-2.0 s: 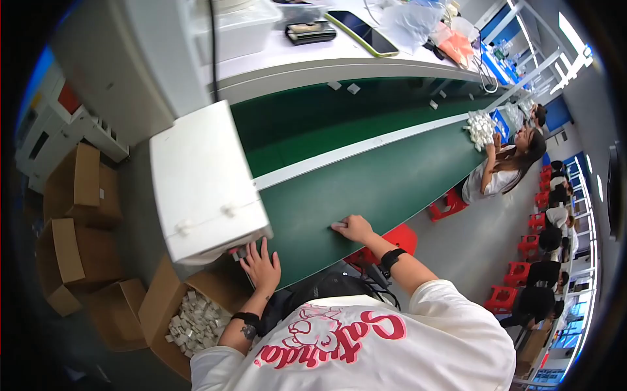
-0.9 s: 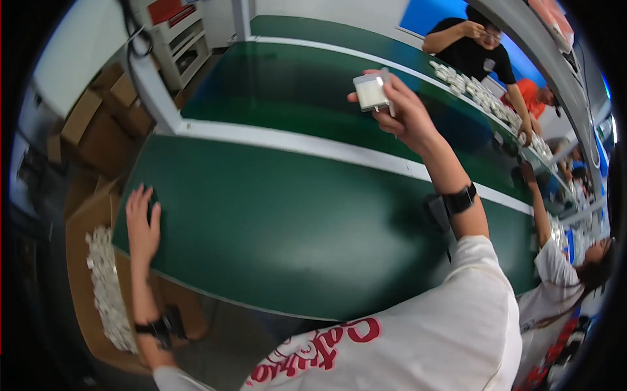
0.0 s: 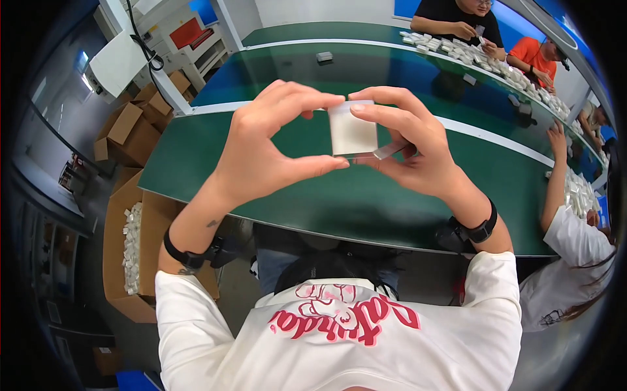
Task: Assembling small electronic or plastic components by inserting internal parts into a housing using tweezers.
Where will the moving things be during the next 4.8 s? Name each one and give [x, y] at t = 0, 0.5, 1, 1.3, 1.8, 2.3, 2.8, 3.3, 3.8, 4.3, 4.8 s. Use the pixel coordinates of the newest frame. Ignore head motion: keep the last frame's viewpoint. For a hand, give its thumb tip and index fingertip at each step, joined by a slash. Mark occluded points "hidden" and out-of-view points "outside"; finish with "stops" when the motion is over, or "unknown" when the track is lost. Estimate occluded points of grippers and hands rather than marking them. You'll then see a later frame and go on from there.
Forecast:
metal tweezers: [390, 150] [434, 152] [405, 121] [389, 133] [386, 143] [384, 141] [390, 139] stops
white cartridge in clear housing: [353, 129] [392, 125] [364, 89] [351, 71] [266, 77] stops
white cartridge in clear housing: [324, 57] [324, 57] [324, 57] [324, 57] [299, 61] [306, 48] [333, 69] [324, 67] [307, 70] [315, 70] [317, 74]
left hand: [329, 161]/[335, 101] [369, 82]/[373, 134] [357, 126]/[364, 85] [352, 86]/[344, 60] [320, 71]/[312, 60] [308, 58]/[294, 43] [327, 89]/[322, 51] [320, 90]/[312, 46] [318, 93]/[303, 42] [327, 92]/[315, 43] [326, 94]/[317, 45]
right hand: [359, 164]/[352, 110] [383, 175]/[395, 86] [366, 127]/[379, 79] [384, 142]/[391, 126] [384, 147]/[389, 139] [384, 145]/[387, 137] [389, 143]/[391, 138] stops

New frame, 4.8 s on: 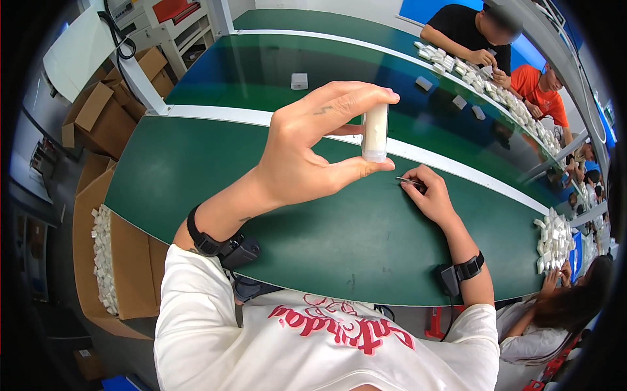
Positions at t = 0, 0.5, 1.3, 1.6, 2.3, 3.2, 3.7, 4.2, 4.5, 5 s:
white cartridge in clear housing: [375, 131] [375, 121] [363, 101] [252, 70] stops
white cartridge in clear housing: [423, 83] [423, 83] [423, 83] [423, 83] [423, 83] [423, 83] [423, 83] [423, 83] [352, 56] [365, 59]
left hand: [379, 160]/[392, 95] [361, 145]/[384, 90] [351, 124]/[356, 76] [347, 138]/[350, 109] [295, 254]/[295, 245] [195, 296]/[205, 283] unknown
right hand: [406, 185]/[407, 180] [406, 184]/[407, 180] [405, 187]/[409, 181] [402, 188]/[407, 174] [438, 323]/[439, 321] outside unknown

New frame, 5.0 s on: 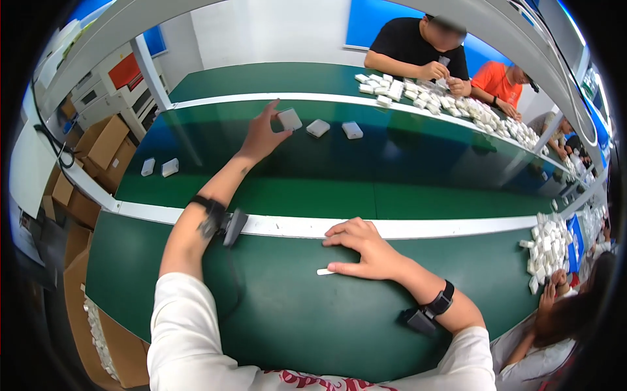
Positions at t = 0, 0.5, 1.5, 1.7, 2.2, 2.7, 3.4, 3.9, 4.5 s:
white cartridge in clear housing: [289, 119] [299, 232] [293, 249] [286, 229] [191, 194] stops
white cartridge in clear housing: [317, 128] [317, 128] [317, 128] [317, 128] [282, 123] [295, 138] [226, 262] [231, 270] [245, 257]
white cartridge in clear housing: [352, 130] [352, 130] [352, 130] [352, 130] [352, 130] [307, 142] [263, 266] [272, 269] [283, 244]
left hand: [289, 132]/[280, 102] [289, 257]/[286, 197] [277, 273]/[266, 208] [269, 253]/[256, 200] [305, 141]/[291, 111] [308, 155]/[304, 129] [274, 285]/[265, 222] [275, 286]/[267, 231] [277, 264]/[274, 203]
right hand: [332, 268]/[329, 244] [311, 261]/[318, 188] [315, 259]/[293, 183] [303, 265]/[317, 175] [365, 182]/[367, 159] [357, 184]/[358, 164] [293, 271]/[287, 218] [290, 284]/[294, 226] [306, 232]/[290, 181]

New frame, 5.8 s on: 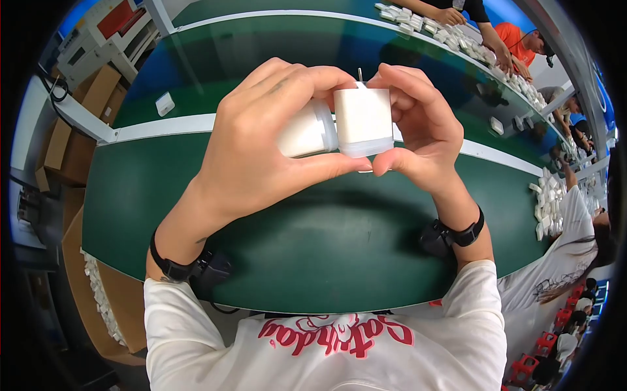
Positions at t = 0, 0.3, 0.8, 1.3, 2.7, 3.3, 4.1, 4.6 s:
metal tweezers: [367, 171] [367, 171] [367, 171] [367, 171] [441, 95] [422, 129] [444, 113] [438, 111]
white cartridge in clear housing: [308, 130] [312, 130] [319, 130] [310, 131] [298, 157] [309, 185] [302, 181] [298, 171]
white cartridge in clear housing: [363, 121] [366, 117] [367, 119] [356, 113] [375, 150] [372, 190] [374, 190] [374, 174]
left hand: [343, 160]/[347, 83] [347, 157]/[347, 83] [349, 154]/[344, 90] [347, 151]/[357, 75] [337, 181]/[364, 96] [335, 206]/[381, 148] [333, 216]/[367, 147] [338, 203]/[357, 122]
right hand: [364, 172]/[382, 66] [370, 164]/[382, 81] [386, 159]/[367, 75] [354, 157]/[371, 79] [471, 79]/[450, 77] [439, 98]/[421, 110] [457, 83]/[441, 93] [460, 80]/[442, 90]

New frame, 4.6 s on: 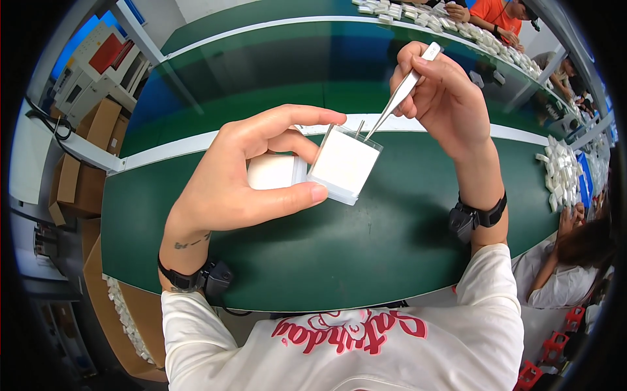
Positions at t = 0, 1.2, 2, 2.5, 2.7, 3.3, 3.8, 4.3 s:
metal tweezers: [403, 91] [408, 51] [364, 118] [382, 114] [383, 127] [381, 107] [385, 139] [412, 52]
white cartridge in clear housing: [276, 172] [258, 98] [333, 141] [356, 108] [358, 114] [365, 107] [356, 110] [193, 106]
white cartridge in clear housing: [345, 164] [279, 79] [368, 83] stops
left hand: [316, 197]/[328, 118] [238, 62]/[261, 60] [316, 114]/[316, 93] [335, 161]/[316, 76] [333, 158]/[322, 84] [331, 160]/[323, 72] [319, 146]/[315, 84] [303, 83]/[279, 55]
right hand: [422, 56]/[407, 70] [432, 45]/[395, 42] [341, 148]/[337, 108] [346, 150]/[350, 66] [344, 160]/[354, 75] [373, 120]/[324, 75] [337, 159]/[340, 77] [390, 58]/[404, 77]

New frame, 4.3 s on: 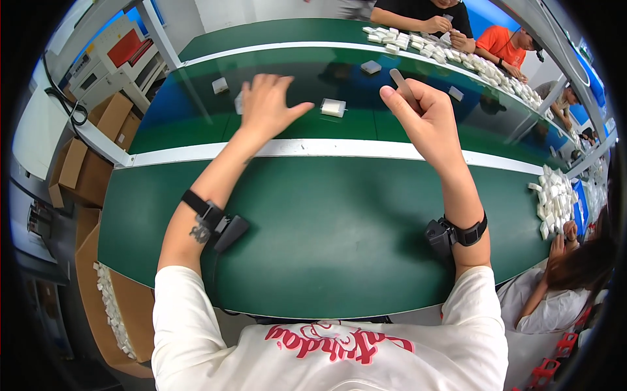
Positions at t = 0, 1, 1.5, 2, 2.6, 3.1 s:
metal tweezers: [403, 88] [381, 133] [390, 148] [384, 148] hidden hidden
white cartridge in clear housing: [333, 108] [338, 134] [345, 141] [345, 141] [350, 143] [356, 132]
left hand: [307, 107]/[287, 78] [332, 173]/[330, 109] [341, 177]/[340, 113] [346, 168]/[342, 114] [339, 165]/[339, 119] [348, 165]/[342, 115]
right hand: [384, 92]/[396, 110] [346, 164]/[350, 100] [350, 177]/[358, 111] [351, 163]/[359, 110] [354, 153]/[351, 110] [372, 140]/[366, 98]

